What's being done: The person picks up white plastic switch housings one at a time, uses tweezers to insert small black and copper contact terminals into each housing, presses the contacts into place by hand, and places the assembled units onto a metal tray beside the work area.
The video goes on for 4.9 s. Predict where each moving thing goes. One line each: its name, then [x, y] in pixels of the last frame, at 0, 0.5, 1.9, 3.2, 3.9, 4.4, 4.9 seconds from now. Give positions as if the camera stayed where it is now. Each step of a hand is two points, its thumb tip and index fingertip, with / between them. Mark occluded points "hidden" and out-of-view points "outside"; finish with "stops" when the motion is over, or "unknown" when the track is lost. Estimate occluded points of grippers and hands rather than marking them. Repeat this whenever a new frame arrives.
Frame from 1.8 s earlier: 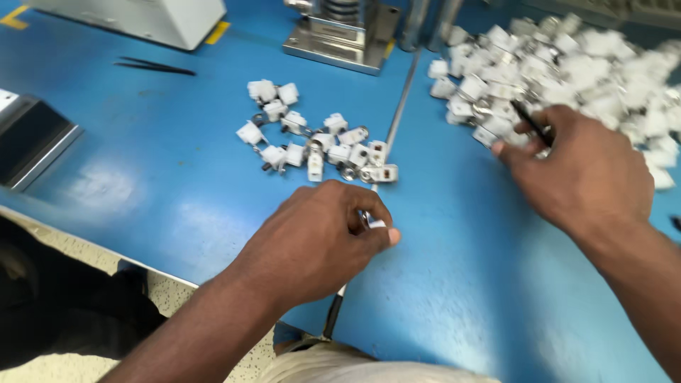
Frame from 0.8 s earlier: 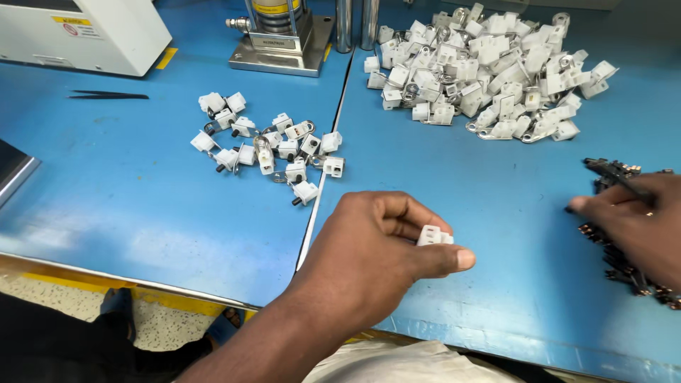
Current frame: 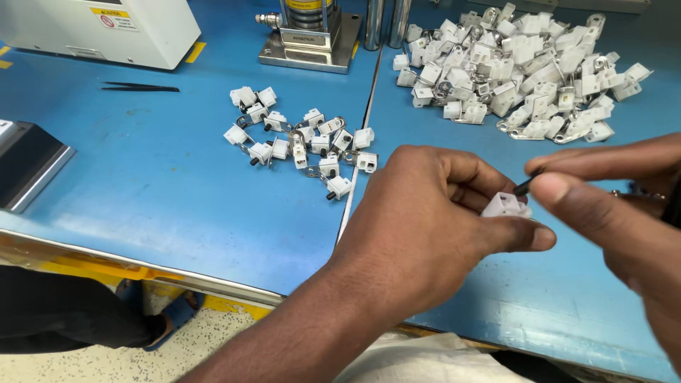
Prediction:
black ESD tweezers: [672, 204] [602, 223] [474, 70] [628, 237] [574, 126] [414, 105] [646, 215]
white switch housing: [507, 207] [493, 217] hidden [306, 212] stops
white switch housing: hidden hidden [423, 89] [472, 228] [465, 208] [346, 163] [346, 189]
white switch housing: hidden hidden hidden [406, 113] [406, 113] [404, 111] [485, 218]
black and copper contact terminal: [525, 186] [494, 210] hidden [311, 206] [311, 206] hidden hidden
black and copper contact terminal: hidden hidden hidden [493, 226] hidden hidden [341, 203]
left hand: [558, 241]/[513, 212] [535, 254]/[497, 228] [412, 121]/[391, 111] [513, 256]/[483, 230] [501, 228]/[475, 229] [377, 165]/[351, 152] [514, 236]/[486, 235]
right hand: [542, 199]/[545, 190] [588, 170]/[572, 164] [432, 113]/[445, 109] [583, 173]/[562, 174] [559, 119]/[521, 124] [401, 127]/[414, 118] [608, 246]/[615, 230]

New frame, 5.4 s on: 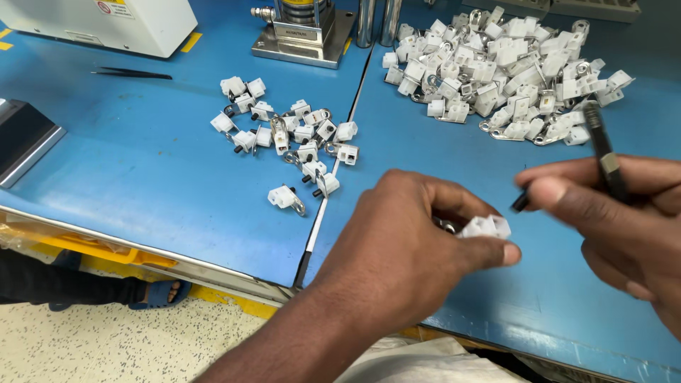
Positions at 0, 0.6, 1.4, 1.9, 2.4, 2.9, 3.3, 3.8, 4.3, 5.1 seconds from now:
black ESD tweezers: [609, 165] [573, 179] [526, 175] [481, 110] [513, 145] [625, 237] [617, 152] [567, 185] [543, 166] [479, 136]
white switch housing: [481, 228] [440, 211] [459, 188] [349, 172] [353, 170] stops
white switch housing: hidden hidden hidden [467, 117] [458, 154] [473, 238] [466, 186] [427, 195] [460, 193] [366, 177]
black and copper contact terminal: [521, 201] [479, 206] hidden hidden hidden hidden hidden hidden hidden hidden
black and copper contact terminal: hidden hidden hidden hidden hidden hidden [505, 182] [445, 194] hidden hidden
left hand: [515, 261]/[489, 238] [483, 244]/[471, 223] [489, 225]/[473, 204] [367, 194]/[358, 176] [452, 171]/[423, 156] [492, 258]/[466, 244] [487, 208]/[473, 197] [450, 219]/[440, 206] [481, 219]/[471, 202] [422, 173]/[411, 175]
right hand: [541, 215]/[541, 211] [524, 212]/[530, 207] [543, 128]/[490, 142] [475, 132]/[494, 110] [463, 176]/[478, 158] [592, 257]/[598, 244] [548, 185]/[545, 194] [547, 112]/[520, 124] [508, 116]/[479, 113] [452, 178]/[464, 165]

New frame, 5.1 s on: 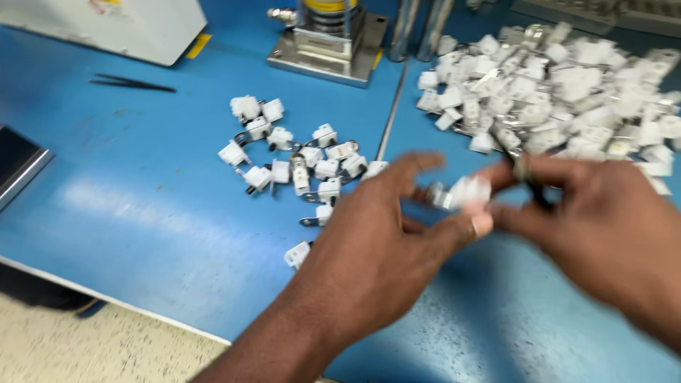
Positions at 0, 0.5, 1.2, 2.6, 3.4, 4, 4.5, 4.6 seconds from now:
black ESD tweezers: [529, 179] outside outside [649, 226] [522, 145] [590, 262] outside outside
white switch housing: [403, 242] [349, 220] stops
white switch housing: [466, 193] [566, 349] [586, 328] [541, 276] [457, 284] [434, 264] [412, 246] [412, 246]
white switch housing: hidden hidden hidden hidden hidden [504, 237] outside outside
black and copper contact terminal: hidden [651, 329] [604, 255] [563, 271] hidden hidden hidden hidden
black and copper contact terminal: hidden hidden hidden hidden hidden hidden [644, 323] [653, 312]
left hand: [471, 240]/[452, 230] [582, 376]/[540, 358] [608, 341]/[561, 320] [573, 308]/[550, 278] [475, 304]/[453, 284] [502, 288]/[483, 221] outside/[607, 380] outside/[596, 370]
right hand: [493, 225]/[506, 207] [638, 361]/[661, 342] [647, 268]/[641, 269] outside/[657, 177] [506, 168]/[525, 154] [548, 242]/[540, 243] [655, 345]/[663, 327] [661, 329]/[659, 315]

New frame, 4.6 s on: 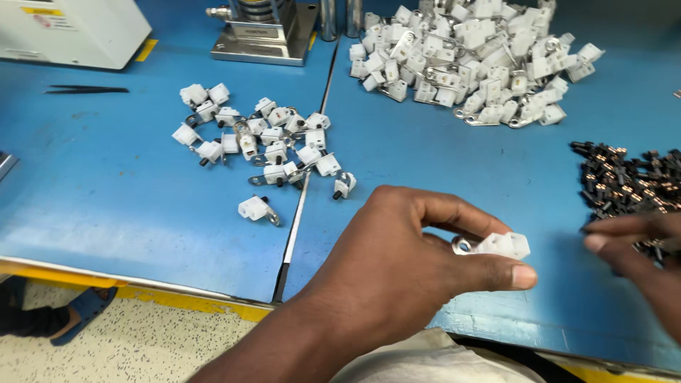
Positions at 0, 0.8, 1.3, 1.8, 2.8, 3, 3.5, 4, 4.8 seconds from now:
black ESD tweezers: [633, 244] [524, 219] [571, 139] [517, 153] [556, 206] [660, 128] [559, 161] [528, 168] [520, 199]
white switch housing: [498, 247] [424, 224] [452, 214] [396, 214] [317, 182] [317, 182] [317, 182] [317, 182] hidden
white switch housing: hidden hidden hidden hidden [441, 208] [466, 215] [459, 233] [461, 234] [416, 218]
black and copper contact terminal: [586, 229] [461, 224] [479, 209] hidden hidden hidden hidden hidden hidden
black and copper contact terminal: hidden hidden hidden hidden hidden hidden [515, 192] [500, 192] hidden
left hand: [522, 277]/[498, 249] [445, 247]/[437, 226] [485, 238]/[467, 221] [416, 227]/[404, 228] [454, 213]/[448, 218] [489, 234]/[471, 229] [483, 255]/[460, 247] [482, 250]/[466, 244] [418, 239]/[423, 221]
right hand: [592, 241]/[592, 232] [490, 195]/[485, 205] [628, 90]/[556, 113] [485, 107]/[468, 108] [498, 221]/[498, 194] [597, 166]/[593, 136] [572, 172]/[530, 155] [503, 200]/[510, 185] [452, 200]/[483, 212]

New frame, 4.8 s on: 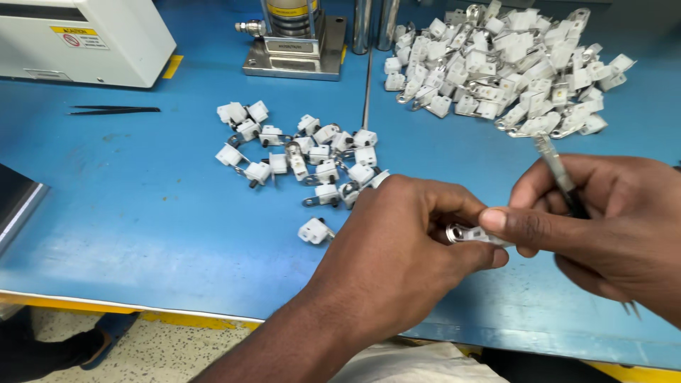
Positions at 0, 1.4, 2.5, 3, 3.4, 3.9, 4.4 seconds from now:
black ESD tweezers: [577, 211] [489, 109] [594, 203] [579, 194] [565, 208] [605, 180] [585, 184]
white switch housing: [477, 234] [414, 239] [451, 273] stops
white switch housing: hidden [466, 106] [431, 224] [483, 239] [470, 233] [514, 251] [501, 241]
black and copper contact terminal: hidden hidden [544, 206] [498, 225] [508, 230] [529, 241] [521, 235]
left hand: [501, 260]/[494, 239] [434, 250]/[413, 239] [448, 239]/[434, 227] [487, 260]/[479, 234] [482, 258]/[482, 233] [523, 276]/[504, 252] [518, 261]/[502, 240]
right hand: [506, 214]/[534, 223] [480, 116]/[487, 107] [555, 225]/[567, 208] [524, 231]/[545, 231] [508, 220]/[523, 236] [655, 105]/[608, 100] [638, 134]/[588, 129]

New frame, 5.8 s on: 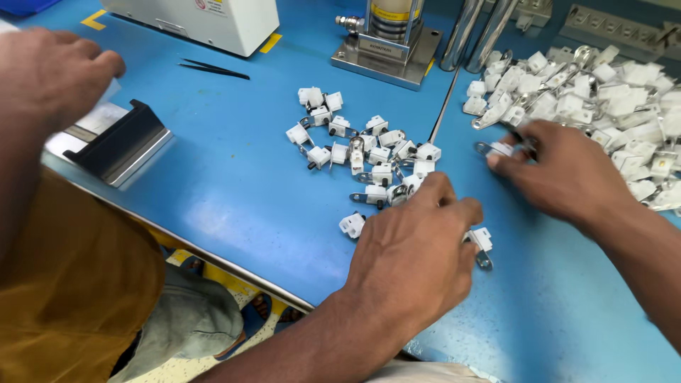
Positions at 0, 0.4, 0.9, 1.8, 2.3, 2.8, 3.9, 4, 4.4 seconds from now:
black ESD tweezers: [524, 144] [640, 334] outside [635, 306] outside [636, 229] [599, 209] [628, 228] [638, 337]
white switch housing: [480, 242] [445, 214] [431, 223] hidden hidden hidden hidden hidden hidden
white switch housing: [500, 151] [568, 302] [509, 284] [518, 258] [550, 287] [484, 281] [410, 236] stops
white switch housing: hidden hidden hidden hidden hidden hidden [532, 206] [548, 226] [522, 324]
black and copper contact terminal: hidden hidden hidden [545, 263] [587, 297] hidden hidden hidden hidden
left hand: [480, 257]/[475, 230] [461, 235]/[464, 225] [555, 319]/[530, 308] [556, 286]/[540, 266] [589, 331]/[563, 309] [506, 306]/[482, 293] unknown
right hand: [497, 164]/[518, 158] [571, 309]/[591, 309] [608, 286]/[617, 271] [613, 287]/[609, 275] outside [641, 191]/[627, 181] [525, 217]/[558, 226] [542, 237]/[572, 243] [569, 340]/[565, 320]

